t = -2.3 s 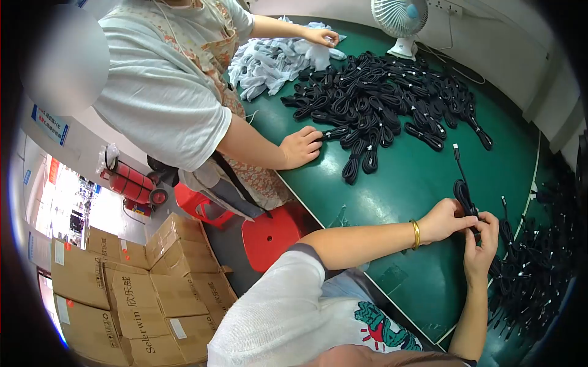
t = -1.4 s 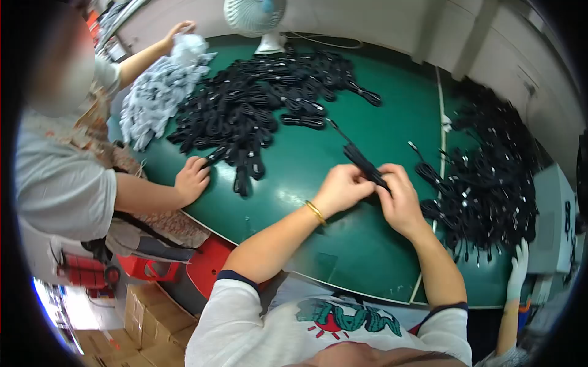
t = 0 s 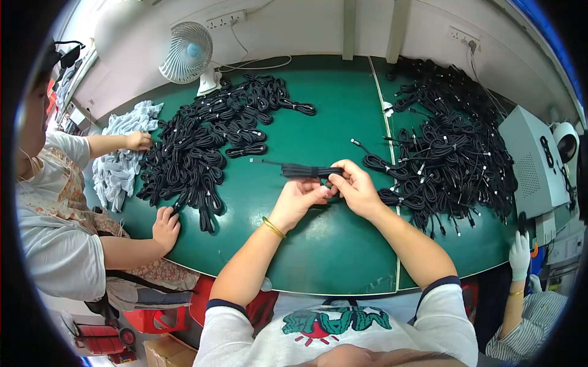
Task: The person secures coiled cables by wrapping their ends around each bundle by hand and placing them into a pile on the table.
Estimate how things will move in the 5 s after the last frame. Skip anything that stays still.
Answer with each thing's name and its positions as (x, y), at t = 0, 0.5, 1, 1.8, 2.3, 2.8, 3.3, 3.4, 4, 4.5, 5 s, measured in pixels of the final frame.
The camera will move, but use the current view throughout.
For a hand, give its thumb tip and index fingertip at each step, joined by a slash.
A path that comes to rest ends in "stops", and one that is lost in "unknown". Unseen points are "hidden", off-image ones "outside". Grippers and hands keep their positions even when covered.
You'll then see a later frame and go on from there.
coiled black cable: (312, 172) (302, 179) (302, 188) (263, 169) (302, 197) (300, 191) hidden hidden hidden hidden hidden
coiled black cable: (246, 150) (246, 150) (246, 150) (246, 150) (246, 150) (246, 150) (246, 150) (248, 149) (333, 179) (331, 191) (330, 187)
left hand: (324, 188)/(322, 177) (311, 180)/(315, 172) (310, 187)/(308, 180) (271, 159)/(276, 171) (322, 202)/(322, 207) (318, 192)/(321, 196) (247, 169)/(238, 156) (247, 164)/(240, 152) (320, 190)/(321, 176) (325, 191)/(330, 189) (324, 197)/(319, 185)
right hand: (329, 176)/(329, 172) (324, 186)/(329, 182) (318, 200)/(314, 196) (308, 207)/(310, 205) (337, 199)/(335, 196) (328, 190)/(331, 191) (474, 118)/(484, 109) (458, 120)/(472, 107) (342, 184)/(338, 168) (340, 186)/(336, 173) (328, 195)/(335, 188)

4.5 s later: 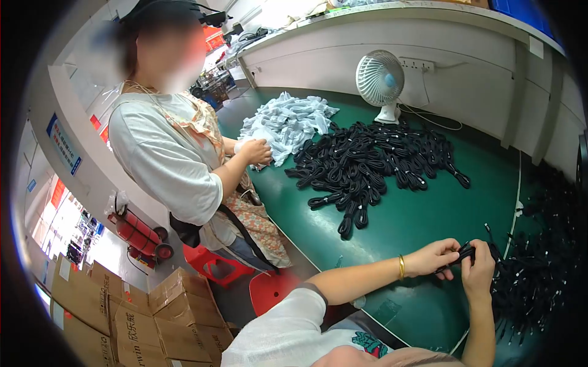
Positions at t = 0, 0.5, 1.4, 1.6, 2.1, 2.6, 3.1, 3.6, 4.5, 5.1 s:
coiled black cable: (458, 256) (460, 253) (449, 244) (448, 243) (449, 249) (444, 257) (441, 252) (456, 238) (448, 242) (445, 240)
left hand: (457, 253)/(459, 254) (454, 258)/(457, 246) (457, 247)/(458, 237) (456, 237)/(452, 240) (459, 244)/(457, 246) (456, 260)/(455, 264) (456, 251)/(453, 256) (453, 243)/(460, 228) (454, 246)/(454, 245) (456, 240)/(456, 229)
right hand: (469, 254)/(472, 243) (459, 257)/(467, 254) (460, 252)/(463, 250) (456, 252)/(457, 253) (480, 249)/(480, 251) (465, 258)/(465, 255) (460, 256)/(460, 252) (455, 258)/(463, 249) (458, 256)/(462, 244) (452, 260)/(456, 260)

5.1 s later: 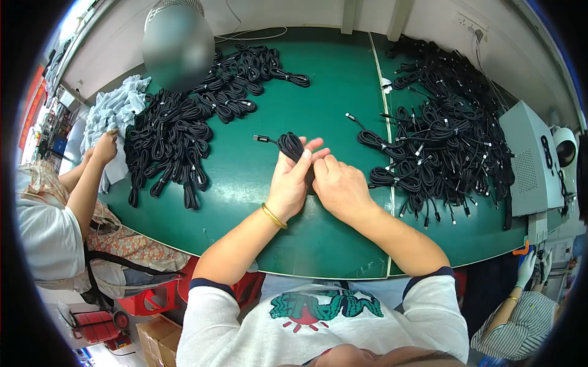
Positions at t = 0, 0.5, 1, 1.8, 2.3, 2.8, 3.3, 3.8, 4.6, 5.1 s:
coiled black cable: (299, 156) (289, 153) (293, 160) (301, 178) (296, 172) (313, 186) (305, 170) (297, 178) (320, 194) hidden
left hand: (308, 151)/(304, 138) (294, 138)/(301, 147) (307, 155)/(311, 156) (320, 180)/(318, 182) (315, 171)/(316, 171) (325, 194)/(321, 187) (316, 168)/(317, 168) (317, 175)/(318, 177) (310, 156)/(321, 167) (296, 144)/(289, 125)
right hand: (318, 175)/(323, 173) (304, 173)/(304, 173) (328, 167)/(329, 165) (322, 178)/(328, 177) (325, 161)/(328, 149) (329, 170)/(328, 171) (332, 166)/(323, 154) (319, 176)/(318, 176) (329, 161)/(330, 157) (493, 113)/(499, 114)

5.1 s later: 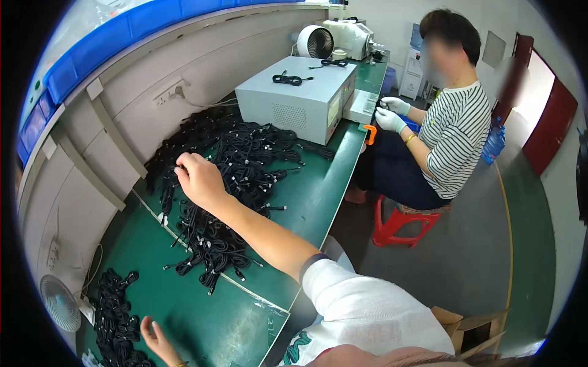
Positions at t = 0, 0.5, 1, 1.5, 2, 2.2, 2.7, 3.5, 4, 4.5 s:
coiled black cable: hidden hidden (146, 343) (158, 324) (171, 316) (171, 317) (178, 321) (171, 315) (170, 317) (171, 322)
left hand: (151, 322)/(142, 316) (138, 338)/(119, 335) (154, 340)/(138, 339) (142, 322)/(147, 314) (164, 316)/(159, 307) (166, 315)/(162, 308) (170, 320)/(170, 319) (170, 317)/(166, 317) (171, 316)/(166, 313) (175, 319)/(170, 310)
right hand: (177, 174)/(181, 167) (158, 243)/(161, 232) (204, 343)/(201, 337) (178, 325)/(168, 311) (176, 322)/(172, 316) (179, 319)/(177, 316) (169, 310)/(169, 310) (168, 306)/(167, 304) (170, 309)/(167, 305) (171, 315)/(168, 313)

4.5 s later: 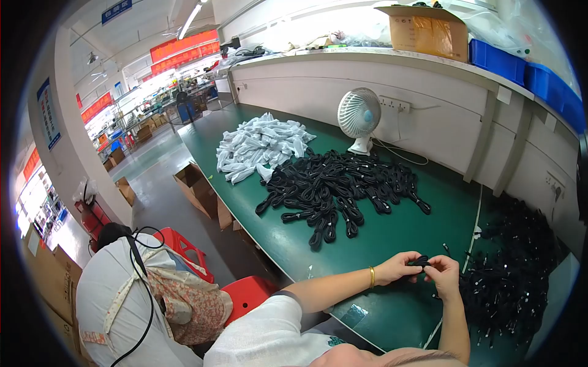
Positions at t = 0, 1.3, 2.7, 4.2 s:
left hand: (420, 269)/(424, 262) (418, 258)/(414, 250) (421, 273)/(414, 279) (419, 256)/(424, 251)

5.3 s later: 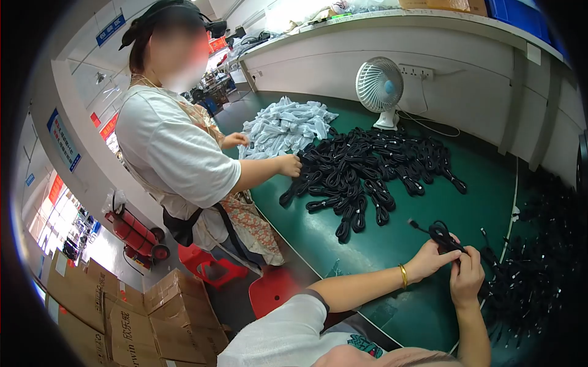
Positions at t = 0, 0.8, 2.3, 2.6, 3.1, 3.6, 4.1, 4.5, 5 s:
coiled black cable: (450, 245) (454, 245) (453, 244) (443, 242) (443, 242) (435, 223) (445, 261) (440, 253) (444, 249)
left hand: (455, 252)/(457, 243) (454, 255)/(458, 243) (455, 246)/(455, 247) (452, 238)/(450, 238) (451, 236)/(447, 231) (447, 222)/(442, 225) (453, 272)/(450, 272) (450, 260)/(447, 262) (454, 251)/(450, 253)
right hand: (457, 258)/(461, 255) (458, 259)/(461, 256) (459, 259)/(461, 251) (446, 264)/(449, 257) (447, 262)/(448, 256) (446, 270)/(448, 265) (465, 270)/(464, 265) (458, 266)/(461, 267) (460, 260)/(460, 260)

